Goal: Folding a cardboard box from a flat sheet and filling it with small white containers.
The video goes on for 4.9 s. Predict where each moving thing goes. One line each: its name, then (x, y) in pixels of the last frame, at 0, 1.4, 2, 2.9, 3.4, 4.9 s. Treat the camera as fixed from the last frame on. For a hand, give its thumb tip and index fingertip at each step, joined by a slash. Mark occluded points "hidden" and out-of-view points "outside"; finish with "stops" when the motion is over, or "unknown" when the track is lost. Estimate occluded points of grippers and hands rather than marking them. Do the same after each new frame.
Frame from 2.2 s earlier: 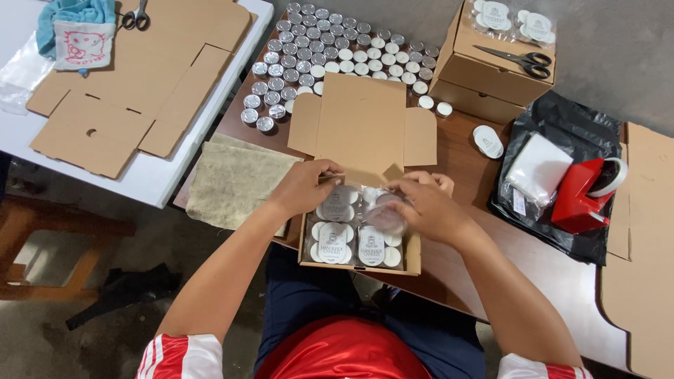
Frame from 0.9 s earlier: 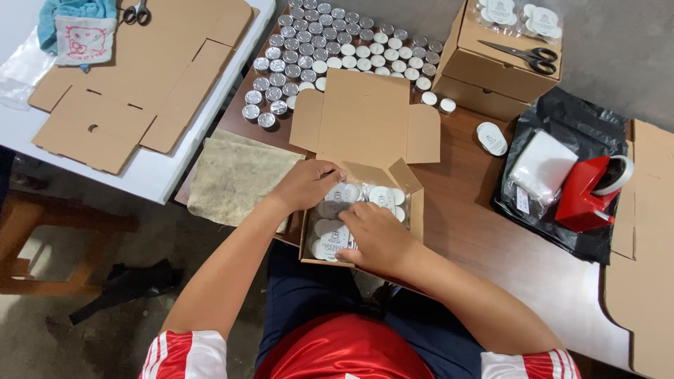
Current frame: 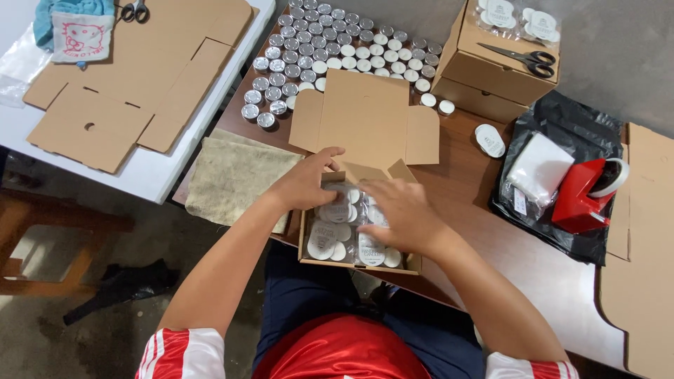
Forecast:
brown cardboard box with hinged lid: (360, 213) (362, 208) (364, 203) (363, 215) (384, 216) (388, 209)
clear bag of white tealights: (377, 218) (404, 231) stops
left hand: (340, 193)/(341, 150) (292, 141)/(296, 147) (309, 154)/(313, 139) (321, 179)/(328, 153) (348, 161)/(349, 147) (342, 181)/(351, 156)
right hand: (360, 225)/(363, 189) (446, 161)/(449, 157) (436, 171)/(439, 157) (420, 192)/(422, 175) (441, 186)/(446, 175) (434, 228)/(458, 190)

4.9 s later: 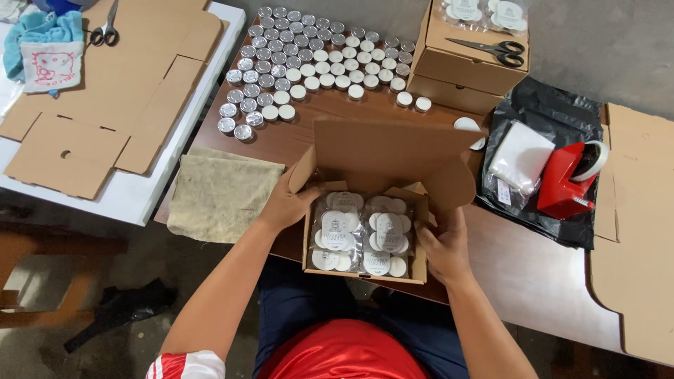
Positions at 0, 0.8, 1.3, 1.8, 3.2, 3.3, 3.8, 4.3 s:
brown cardboard box with hinged lid: (369, 211) (367, 214) (366, 208) (366, 207) (378, 230) (377, 237) stops
left hand: (319, 187)/(326, 161) (306, 199)/(307, 175) (307, 205)/(312, 175) (321, 227)/(320, 170) (306, 185)/(327, 176) (312, 186)/(328, 177) (324, 241)/(340, 212) (352, 286)/(353, 220)
right hand: (417, 225)/(437, 186) (425, 220)/(434, 199) (420, 217)/(429, 192) (421, 213)/(430, 190) (429, 216)/(424, 202) (446, 220)/(420, 206) (418, 267)/(404, 241) (379, 300)/(392, 240)

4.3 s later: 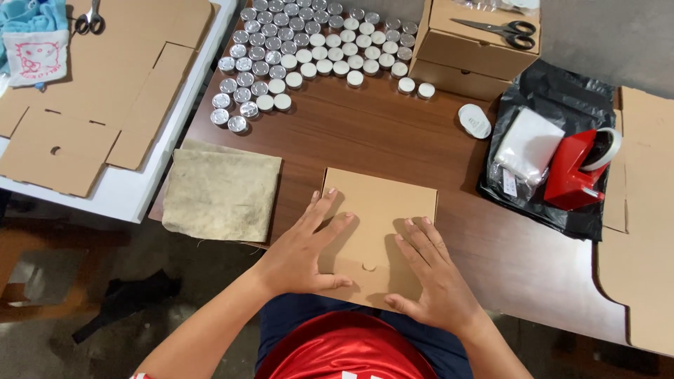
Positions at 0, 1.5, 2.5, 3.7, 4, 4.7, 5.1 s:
brown cardboard box with hinged lid: (376, 234) (386, 198) (382, 205) (387, 183) (389, 182) (389, 174) (388, 168)
left hand: (355, 285)/(355, 217) (345, 247)/(316, 172) (347, 181)/(332, 141) (349, 228)/(361, 185) (343, 226)/(360, 186) (342, 213)/(370, 185) (338, 206)/(368, 159)
right hand: (383, 298)/(395, 238) (410, 247)/(431, 211) (406, 242)/(454, 186) (414, 228)/(424, 198) (416, 227)/(425, 200) (415, 221)/(429, 194) (413, 216)/(431, 171)

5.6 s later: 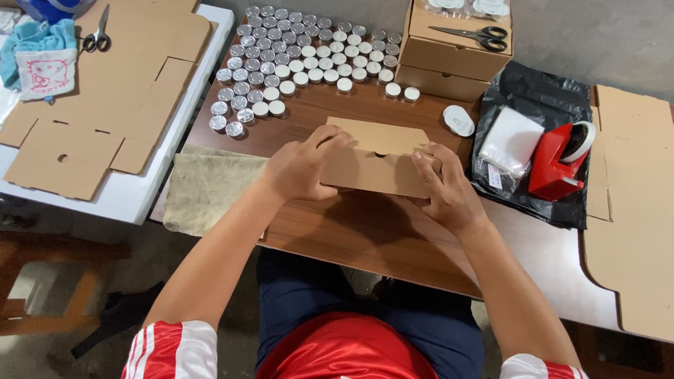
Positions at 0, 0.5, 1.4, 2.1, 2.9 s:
left hand: (332, 192)/(350, 142) (341, 182)/(347, 142) (360, 195)/(349, 132) (343, 189)/(349, 166) (346, 199)/(349, 177)
right hand: (400, 189)/(412, 152) (396, 188)/(411, 148) (400, 178)/(415, 142) (401, 199)/(399, 181) (395, 213)/(391, 196)

